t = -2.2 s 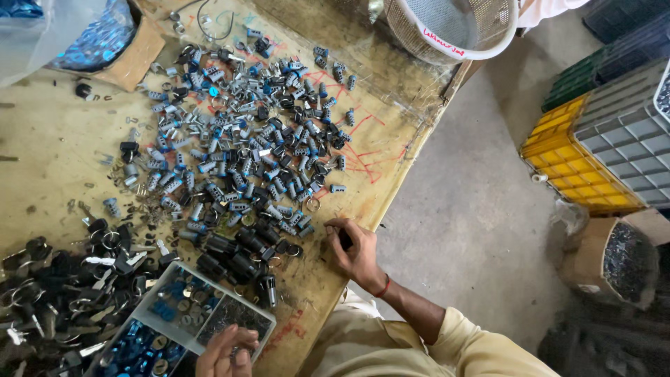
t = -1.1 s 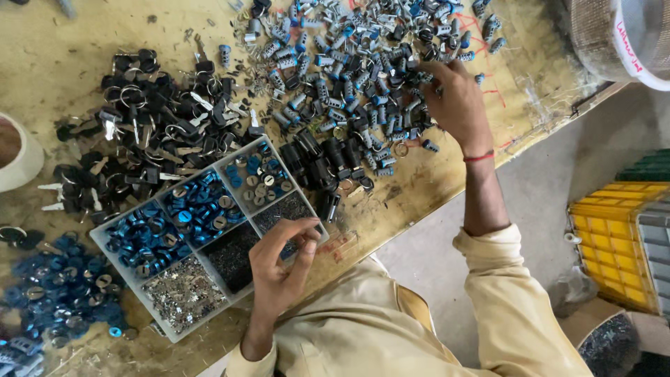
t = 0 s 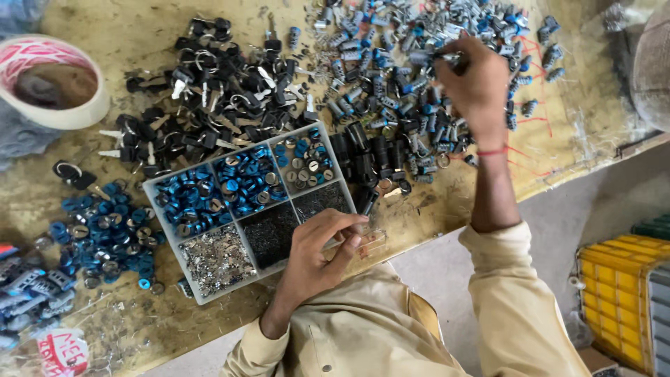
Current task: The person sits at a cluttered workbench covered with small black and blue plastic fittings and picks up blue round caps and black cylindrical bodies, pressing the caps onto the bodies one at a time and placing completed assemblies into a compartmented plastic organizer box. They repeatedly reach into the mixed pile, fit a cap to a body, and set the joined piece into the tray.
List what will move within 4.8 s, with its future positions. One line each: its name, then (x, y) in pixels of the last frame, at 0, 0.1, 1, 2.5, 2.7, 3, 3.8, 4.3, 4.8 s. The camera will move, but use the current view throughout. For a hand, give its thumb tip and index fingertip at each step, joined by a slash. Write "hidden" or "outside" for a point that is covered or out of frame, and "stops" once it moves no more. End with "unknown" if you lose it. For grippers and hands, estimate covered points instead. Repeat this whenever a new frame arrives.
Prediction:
handful of blue-capped lock cylinders: hidden (473, 73) hidden (472, 175) (462, 168) (472, 101) (468, 78) hidden hidden
left hand: (357, 237)/(364, 218) (359, 235)/(368, 217) (359, 239)/(368, 221) (358, 241)/(368, 224) (359, 243)/(367, 225) (359, 240)/(366, 222) (357, 238)/(365, 220) (367, 259)/(380, 243) (348, 73)/(366, 43)
right hand: (439, 64)/(448, 49) (453, 71)/(459, 57) (423, 140)/(424, 117) (480, 167)/(475, 161) (464, 157)/(459, 148) (470, 92)/(469, 77) (442, 74)/(447, 70) (387, 95)/(403, 88) (390, 92)/(383, 75)

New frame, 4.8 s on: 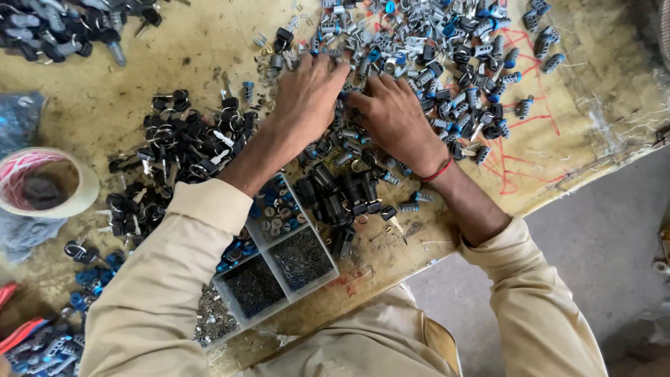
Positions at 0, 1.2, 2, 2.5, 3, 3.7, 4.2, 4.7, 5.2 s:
handful of blue-capped lock cylinders: hidden (398, 81) (390, 94) (436, 44) (374, 62) (464, 9) outside outside (402, 0)
handful of blue-capped lock cylinders: hidden (319, 78) (334, 92) (315, 76) (290, 54) hidden hidden (335, 49) (313, 78)
left hand: (325, 96)/(338, 63) (328, 94)/(315, 79) (338, 94)/(334, 93) (374, 94)/(366, 89) (281, 36)/(299, 46) (343, 39)/(334, 41) (331, 60)/(322, 46) (331, 20)/(342, 45) (347, 51)/(339, 36)
right hand: (365, 112)/(353, 97) (381, 83)/(394, 73) (378, 108)/(381, 87) (448, 2)/(437, 30) (349, 65)/(358, 62) outside outside outside (392, 2)/(387, 4)

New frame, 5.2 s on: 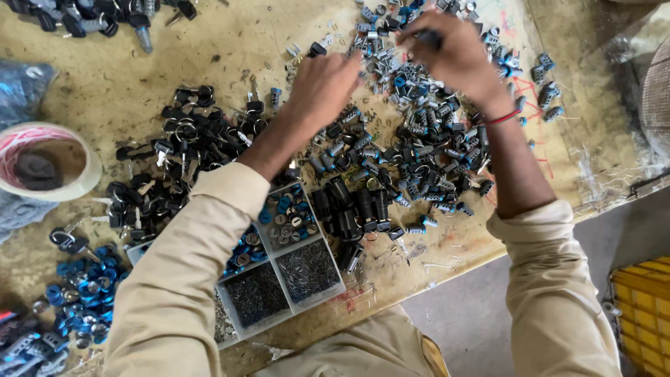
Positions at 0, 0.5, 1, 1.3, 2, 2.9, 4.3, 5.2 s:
handful of blue-capped lock cylinders: (427, 40) (423, 162) (374, 209) (357, 224) (337, 250) (329, 242) (311, 224) (60, 317)
handful of blue-capped lock cylinders: (341, 98) (316, 133) (307, 236) (289, 240) (306, 241) (309, 244) (231, 239) outside
left hand: (364, 75)/(358, 60) (288, 90)/(333, 109) (291, 213)/(313, 204) (298, 234)/(292, 208) (321, 245)/(317, 229) (313, 227)/(290, 206) (173, 219)/(204, 212) outside
right hand: (418, 40)/(412, 41) (456, 134)/(430, 114) (420, 178)/(378, 148) (388, 188)/(349, 153) (361, 234)/(326, 177) (338, 198)/(315, 187) (341, 192)/(310, 172) (57, 265)/(53, 278)

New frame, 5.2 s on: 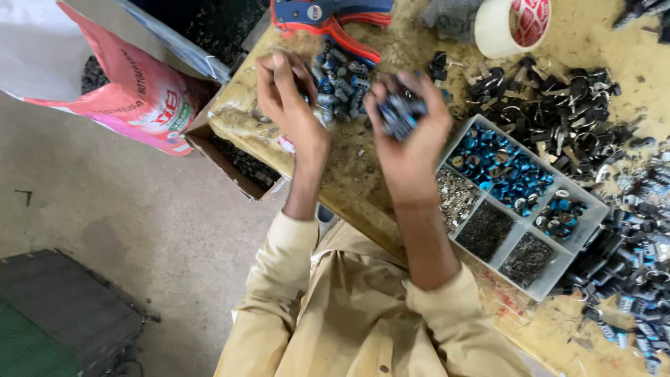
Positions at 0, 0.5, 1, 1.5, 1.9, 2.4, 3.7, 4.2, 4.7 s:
handful of blue-capped lock cylinders: (399, 111) (344, 48) (350, 81) hidden hidden hidden hidden hidden hidden
handful of blue-capped lock cylinders: (301, 86) (335, 48) (327, 82) hidden hidden hidden hidden hidden hidden
left hand: (279, 59)/(294, 72) (320, 34)/(328, 41) (282, 61)/(309, 42) (569, 344)/(586, 342) (545, 315)/(562, 312) (538, 307)/(543, 308) outside outside outside
right hand: (423, 83)/(407, 86) (365, 27)/(350, 32) (534, 130)/(506, 121) outside outside outside outside outside outside

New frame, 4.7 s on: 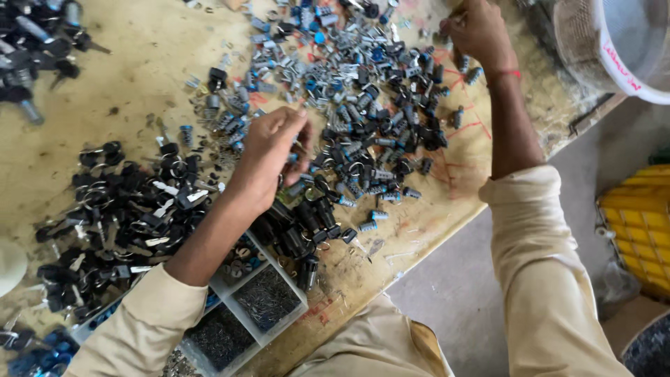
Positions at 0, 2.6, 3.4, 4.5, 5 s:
bunch of grey and blue lock cylinders: hidden hidden hidden (279, 30) (337, 31)
left hand: (302, 114)/(307, 138) outside unknown
right hand: (449, 12)/(462, 8) (427, 104)/(420, 111) (287, 66)/(288, 63) (281, 33)/(275, 16) (325, 7)/(321, 14)

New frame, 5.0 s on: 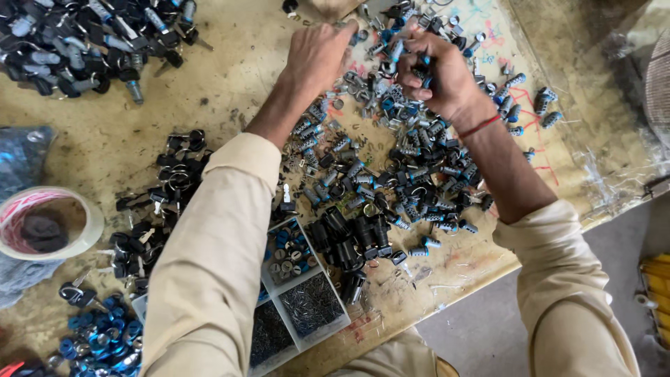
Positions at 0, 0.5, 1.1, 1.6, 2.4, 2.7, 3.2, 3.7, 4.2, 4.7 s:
bunch of grey and blue lock cylinders: (417, 65) (420, 70) (429, 38) (440, 25) (401, 112) (444, 73) (424, 72) (413, 46) (422, 61) (419, 66)
few grey and blue lock cylinders: (356, 38) (341, 44) (330, 69) (333, 65) (321, 76) (327, 85) (327, 103) (347, 104) (375, 85) (357, 90)
left hand: (341, 49)/(352, 20) (343, 30)/(352, 37) (334, 43)/(350, 50) (333, 52)/(355, 44) (309, 57)/(318, 55) (317, 55)/(327, 60) (331, 69)/(342, 88) (349, 82)/(363, 91) (399, 75)/(397, 78) (376, 83)/(378, 85)
right hand: (411, 42)/(405, 47) (415, 51)/(404, 47) (425, 14)/(418, 26) outside/(430, 15) (403, 78)/(383, 95) (450, 35)/(431, 58) (425, 38)/(410, 46) (420, 14)/(415, 31) (424, 25)/(411, 35) (424, 33)/(415, 48)

